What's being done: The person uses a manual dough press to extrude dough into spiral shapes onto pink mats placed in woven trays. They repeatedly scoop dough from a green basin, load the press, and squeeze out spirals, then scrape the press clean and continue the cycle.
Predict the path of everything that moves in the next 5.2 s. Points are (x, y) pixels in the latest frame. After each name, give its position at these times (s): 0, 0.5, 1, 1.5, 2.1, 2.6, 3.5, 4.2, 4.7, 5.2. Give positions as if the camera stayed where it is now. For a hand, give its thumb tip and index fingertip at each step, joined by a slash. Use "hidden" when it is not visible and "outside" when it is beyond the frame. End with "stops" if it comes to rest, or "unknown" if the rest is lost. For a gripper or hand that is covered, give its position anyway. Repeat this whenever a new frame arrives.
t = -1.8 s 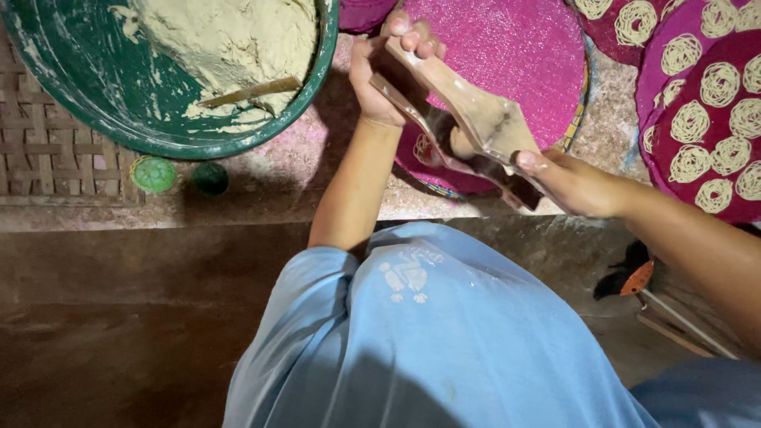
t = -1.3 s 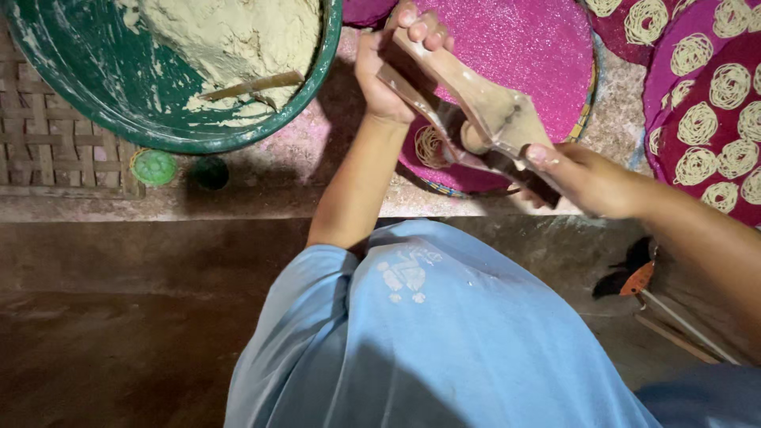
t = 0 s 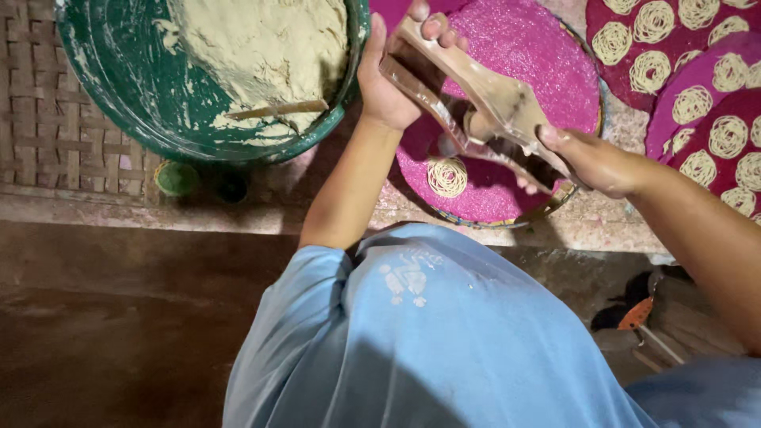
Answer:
wooden dough press: (490, 109) (468, 86) (475, 73) (486, 66) (561, 79) (492, 127) (488, 99) (507, 75) (485, 48) (473, 39)
left hand: (367, 24)/(420, 20) (364, 8)/(392, 17) outside/(408, 9) (414, 107)/(415, 69) (413, 144)/(407, 114) (385, 31)/(431, 45) (394, 18)/(417, 34) (414, 134)/(424, 92) outside outside
right hand: (543, 133)/(521, 165) (516, 108)/(519, 143) (525, 99)/(525, 133) (527, 95)/(517, 119) (604, 121)/(582, 155) (536, 145)/(522, 186) (529, 116)/(537, 150) (544, 102)/(533, 128) (529, 69)/(522, 97) (520, 55)/(519, 86)

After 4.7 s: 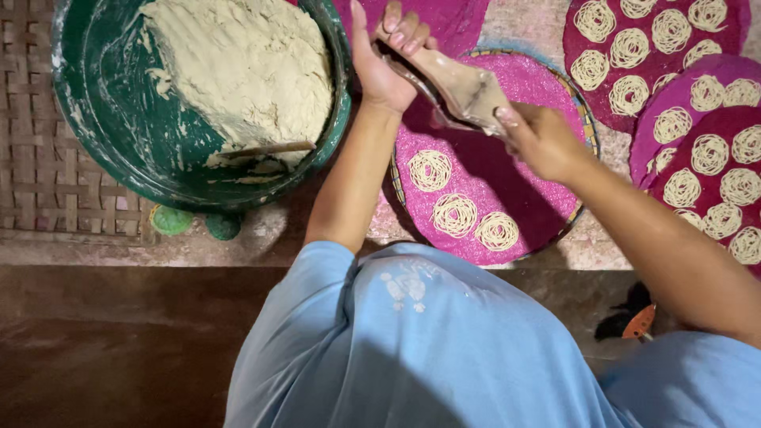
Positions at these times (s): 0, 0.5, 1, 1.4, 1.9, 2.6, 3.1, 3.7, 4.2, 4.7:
wooden dough press: (461, 93) (450, 84) (463, 71) (492, 53) (376, 323) (210, 187) (189, 129) (111, 114) (74, 120) (80, 130)
left hand: (353, 2)/(387, 31) outside/(376, 27) (384, 12)/(424, 37) (407, 93)/(396, 62) (390, 305)/(403, 284) (189, 204)/(215, 199) (199, 195)/(192, 176) (157, 143)/(131, 124) (117, 121)/(72, 98) (114, 123)/(53, 96)
right hand: (504, 111)/(502, 134) (495, 98)/(498, 124) (509, 92)/(511, 112) (523, 87)/(516, 103) (441, 316)/(438, 260) (260, 135)/(242, 129) (200, 202)/(169, 181) (154, 160)/(132, 141) (238, 146)/(220, 123) (230, 140)/(204, 113)

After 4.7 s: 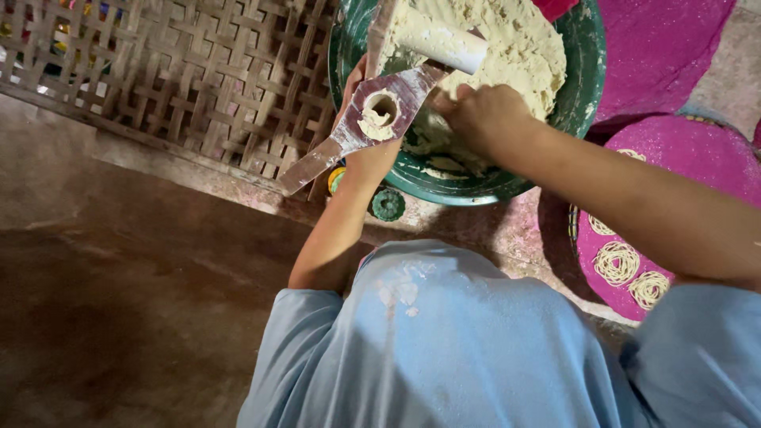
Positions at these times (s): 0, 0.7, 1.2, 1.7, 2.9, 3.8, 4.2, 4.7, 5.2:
wooden dough press: (383, 95) (380, 92) (428, 86) (465, 106) (440, 81) (428, 39) (437, 33) (519, 95) (649, 315)
flat wooden dough stick: (461, 151) (464, 156) (570, 103) hidden (520, 119) (461, 80) (482, 76) (490, 159) (490, 159)
left hand: (411, 97)/(385, 58) (411, 101)/(380, 56) (455, 107)/(449, 47) (469, 149)/(479, 110) (444, 96)/(446, 70) (437, 69)/(424, 14) (449, 67)/outside (482, 142)/(490, 136) (605, 302)/(615, 272)
right hand: (468, 137)/(450, 104) (500, 177)/(481, 160) (626, 132)/(595, 98) (520, 159)/(517, 147) (605, 143)/(589, 129) (492, 131)/(487, 75) (510, 124)/(505, 91) (613, 163)/(636, 94) (741, 399)/(758, 392)

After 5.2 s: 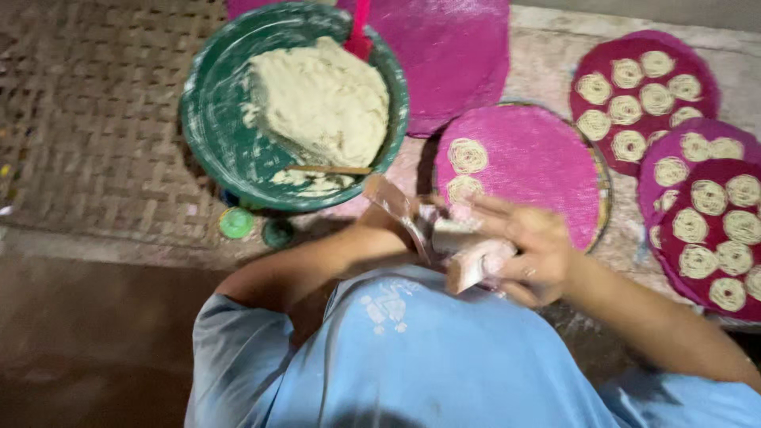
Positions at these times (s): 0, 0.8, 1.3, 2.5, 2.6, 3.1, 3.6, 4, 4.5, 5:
wooden dough press: (446, 238) (688, 228) (597, 196) (513, 142) (509, 138) (514, 131) (530, 132) (524, 128) (514, 102) (516, 90)
left hand: (435, 247)/(446, 224) (497, 109)/(499, 104) (445, 192)/(433, 165) (438, 76)/(460, 75) (439, 69)/(459, 71) (445, 62)/(472, 67) (452, 176)/(457, 144) (445, 55)/(480, 50) (441, 44)/(461, 49) (447, 27)/(471, 34)
right hand: (489, 268)/(486, 253) (648, 295)/(621, 245) (581, 261)/(578, 227) (549, 168)/(544, 205) (545, 166)/(538, 201) (549, 159)/(543, 189) (562, 154)/(543, 177) (557, 144)/(544, 181) (546, 117)/(544, 153) (549, 110)/(550, 141)

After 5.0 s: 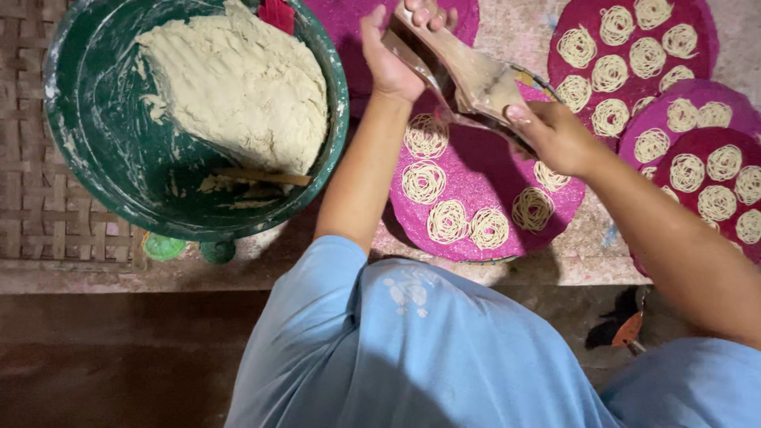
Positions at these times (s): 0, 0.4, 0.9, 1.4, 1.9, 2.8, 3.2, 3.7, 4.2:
wooden dough press: (473, 86) (478, 81) (515, 171) (527, 170) (535, 156) (532, 136) (502, 111) (508, 110) (533, 93)
left hand: (380, 3)/(411, 14) (409, 65)/(427, 77) (428, 68)/(472, 75) (456, 74)/(467, 104) (461, 62)/(477, 91) (489, 106)/(492, 92) (444, 20)/(452, 48) (450, 20)/(452, 45) (470, 49)/(492, 80)
right hand: (513, 110)/(515, 141) (515, 109)/(509, 137) (561, 186)/(541, 219) (558, 191)/(553, 221) (567, 179)/(564, 197) (575, 168)/(554, 198) (541, 128)/(536, 158) (546, 123)/(542, 144) (571, 115)/(555, 129)

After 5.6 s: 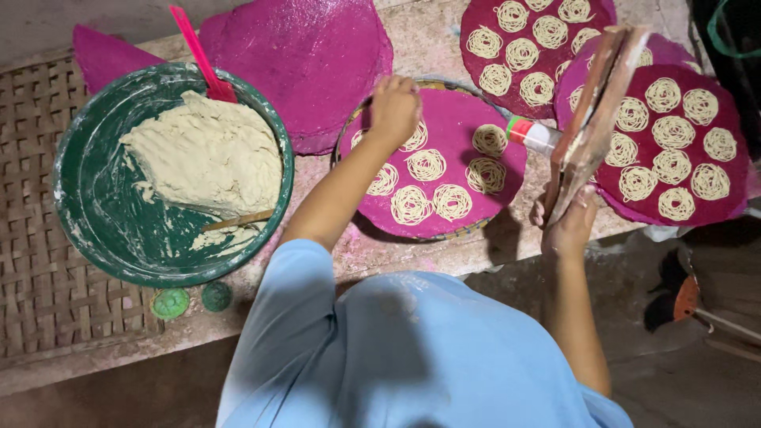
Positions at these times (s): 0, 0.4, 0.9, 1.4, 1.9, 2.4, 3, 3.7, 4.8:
wooden dough press: (583, 137) (600, 151) (582, 202) (540, 174) (239, 346) (180, 328) (190, 191) (119, 188) (120, 195)
flat wooden dough stick: (238, 221) (238, 221) (238, 221) (238, 221) (238, 221) (238, 221) (238, 221) (238, 221) (153, 123)
round pink mat: (434, 162) (434, 157) (431, 162) (432, 189) (426, 190) stops
round woven tray: (426, 158) (429, 155) (428, 152) (418, 192) (410, 193) stops
left hand: (416, 110)/(415, 104) (363, 103)/(360, 94) (344, 119)/(347, 116) (356, 240)/(337, 215) (265, 312)/(273, 286) (144, 303)/(166, 283) (195, 243)/(201, 238) (146, 196)/(108, 168) (120, 250)/(123, 230)
right hand: (595, 187)/(555, 186) (604, 208)/(568, 202) (576, 238)/(543, 228) (518, 223)/(503, 215) (286, 324)/(282, 289) (215, 328)/(241, 306) (156, 192)/(111, 164) (130, 215)/(86, 206) (194, 136)/(162, 112)

